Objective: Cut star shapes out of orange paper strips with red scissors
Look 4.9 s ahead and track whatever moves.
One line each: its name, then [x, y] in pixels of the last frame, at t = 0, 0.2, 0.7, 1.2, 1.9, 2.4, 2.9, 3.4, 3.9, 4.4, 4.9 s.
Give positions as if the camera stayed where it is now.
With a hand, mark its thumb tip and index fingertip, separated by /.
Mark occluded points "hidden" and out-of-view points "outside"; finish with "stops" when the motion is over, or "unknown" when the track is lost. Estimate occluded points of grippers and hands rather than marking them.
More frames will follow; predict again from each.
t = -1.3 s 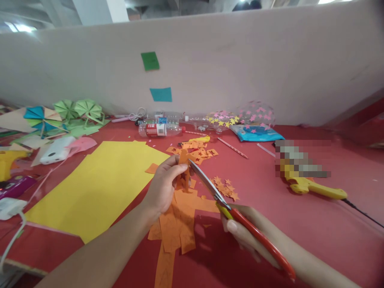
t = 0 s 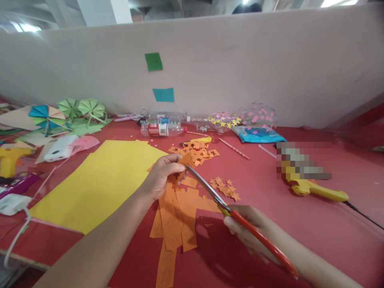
red-handled scissors: [228, 209] [228, 209] [227, 208] [228, 206] [229, 208] [229, 207] [229, 207] [229, 207] [235, 203] [230, 205] [228, 208]
orange paper strip with star cutouts: [181, 171] [181, 171] [182, 171] [193, 172] [194, 176] [190, 176] [182, 168] [179, 163] [180, 161] [180, 156] [181, 155]
left hand: [185, 167]/[183, 172] [185, 167]/[183, 172] [187, 167]/[185, 169] [192, 165]/[195, 166] [194, 168]/[199, 169] [193, 167]/[196, 170] [185, 160]/[186, 165] [185, 161]/[186, 167] [180, 154]/[182, 165] [190, 161]/[192, 175] [187, 160]/[188, 175]
right hand: [215, 221]/[241, 233] [214, 220]/[239, 233] [215, 218]/[239, 231] [223, 214]/[238, 231] [224, 210]/[235, 233] [219, 212]/[236, 232] [218, 211]/[239, 230] [222, 216]/[238, 230] [228, 206]/[238, 233] [219, 209]/[237, 230] [224, 217]/[238, 232]

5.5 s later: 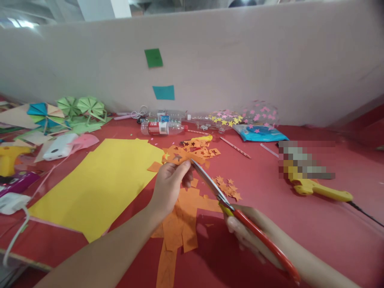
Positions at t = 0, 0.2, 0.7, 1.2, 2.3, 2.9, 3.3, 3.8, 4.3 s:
orange paper strip with star cutouts: [181, 156] [181, 156] [181, 156] [181, 156] [185, 164] [184, 164] [179, 158] [182, 153] [186, 152]
left hand: [189, 161]/[193, 174] [188, 161]/[192, 174] [188, 161]/[190, 174] [188, 161]/[190, 174] [194, 166]/[199, 180] [193, 165]/[200, 178] [188, 163]/[193, 174] [185, 161]/[187, 168] [187, 162]/[189, 169]

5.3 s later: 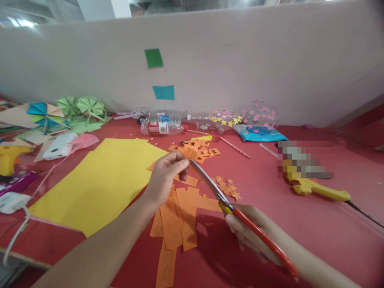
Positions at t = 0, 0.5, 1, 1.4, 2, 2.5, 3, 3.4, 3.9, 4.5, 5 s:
orange paper strip with star cutouts: [189, 153] [189, 153] [187, 150] [187, 151] [187, 149] [187, 149] [187, 149] [188, 150] [189, 155] [192, 156] [197, 154]
left hand: [189, 161]/[187, 169] [188, 162]/[185, 168] [187, 163]/[188, 172] [190, 165]/[192, 175] [191, 168]/[193, 176] [192, 168]/[196, 176] [192, 167]/[194, 176] [186, 163]/[187, 170] [183, 161]/[184, 169] [184, 165]/[183, 172] [190, 163]/[194, 170]
right hand: [219, 213]/[238, 232] [217, 214]/[239, 231] [223, 213]/[236, 233] [226, 218]/[237, 237] [226, 223]/[239, 239] [224, 214]/[233, 238] [221, 214]/[234, 236] [218, 214]/[235, 235] [225, 216]/[237, 234] [223, 221]/[241, 236] [222, 215]/[236, 234]

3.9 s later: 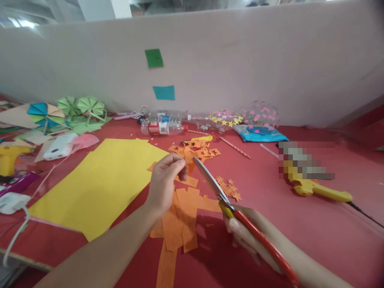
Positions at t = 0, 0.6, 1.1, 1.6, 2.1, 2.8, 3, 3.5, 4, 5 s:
orange paper strip with star cutouts: [189, 155] [192, 157] [197, 154] [198, 156] [201, 160] [200, 161] [200, 161] [200, 162] [200, 161] [188, 178]
left hand: [183, 162]/[184, 170] [184, 165]/[183, 173] [190, 164]/[195, 170] [188, 162]/[190, 169] [189, 164]/[190, 170] [187, 162]/[188, 170] [187, 162]/[188, 170] [187, 162]/[188, 170] [185, 163]/[186, 172] [189, 169]/[189, 182]
right hand: [225, 217]/[238, 235] [224, 222]/[242, 238] [223, 216]/[237, 236] [226, 216]/[239, 235] [223, 217]/[239, 235] [218, 217]/[238, 234] [216, 219]/[239, 234] [216, 219]/[241, 234] [217, 218]/[240, 234] [220, 220]/[240, 239]

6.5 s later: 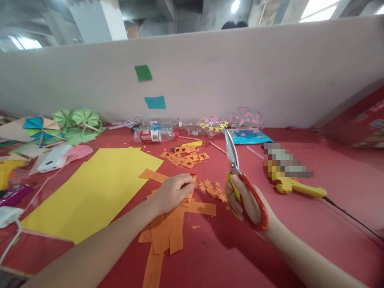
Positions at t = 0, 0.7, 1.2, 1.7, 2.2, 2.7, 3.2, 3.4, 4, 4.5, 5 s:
red-handled scissors: [239, 176] [240, 178] [238, 177] [237, 177] [230, 188] [223, 199] [216, 205] stops
orange paper strip with star cutouts: [190, 190] [187, 190] [185, 156] [182, 160] [182, 160] [182, 160] hidden hidden hidden hidden hidden
plain orange paper strip: [155, 176] [155, 176] [155, 176] [173, 184] [197, 196] [185, 187] [170, 173] [169, 173] [165, 175] [163, 177] [162, 179]
left hand: [194, 184]/[186, 193] [196, 175]/[192, 175] [183, 154]/[179, 153] [177, 185]/[176, 181] [203, 195]/[198, 190] [196, 182]/[191, 185] [178, 166]/[177, 172] [179, 168]/[178, 172] [177, 168]/[175, 173] [176, 169]/[173, 175] [175, 171]/[172, 176]
right hand: [231, 175]/[231, 195] [227, 175]/[233, 193] [225, 176]/[232, 195] [225, 177]/[231, 194] [214, 196]/[225, 205] [209, 207]/[226, 216] [204, 217]/[228, 223] [204, 218]/[228, 226] [203, 214]/[226, 229] [203, 212]/[228, 227] [202, 215]/[229, 228]

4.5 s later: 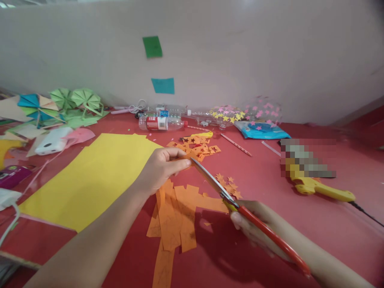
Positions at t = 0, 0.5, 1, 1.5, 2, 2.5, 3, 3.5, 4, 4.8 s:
plain orange paper strip: [177, 168] [175, 170] [178, 175] [193, 189] [193, 189] [190, 189] [183, 168] [175, 167] [174, 167] [187, 154]
left hand: [191, 160]/[187, 167] [190, 162]/[185, 167] [190, 159]/[183, 169] [196, 160]/[195, 171] [196, 162]/[194, 172] [196, 162]/[195, 170] [194, 155]/[194, 161] [191, 158]/[188, 163] [191, 161]/[189, 166] [175, 142]/[175, 144]
right hand: [223, 211]/[249, 228] [221, 213]/[249, 229] [221, 212]/[245, 226] [231, 215]/[241, 235] [230, 210]/[240, 233] [221, 210]/[244, 230] [220, 208]/[244, 228] [226, 215]/[246, 231] [227, 216]/[248, 233] unknown

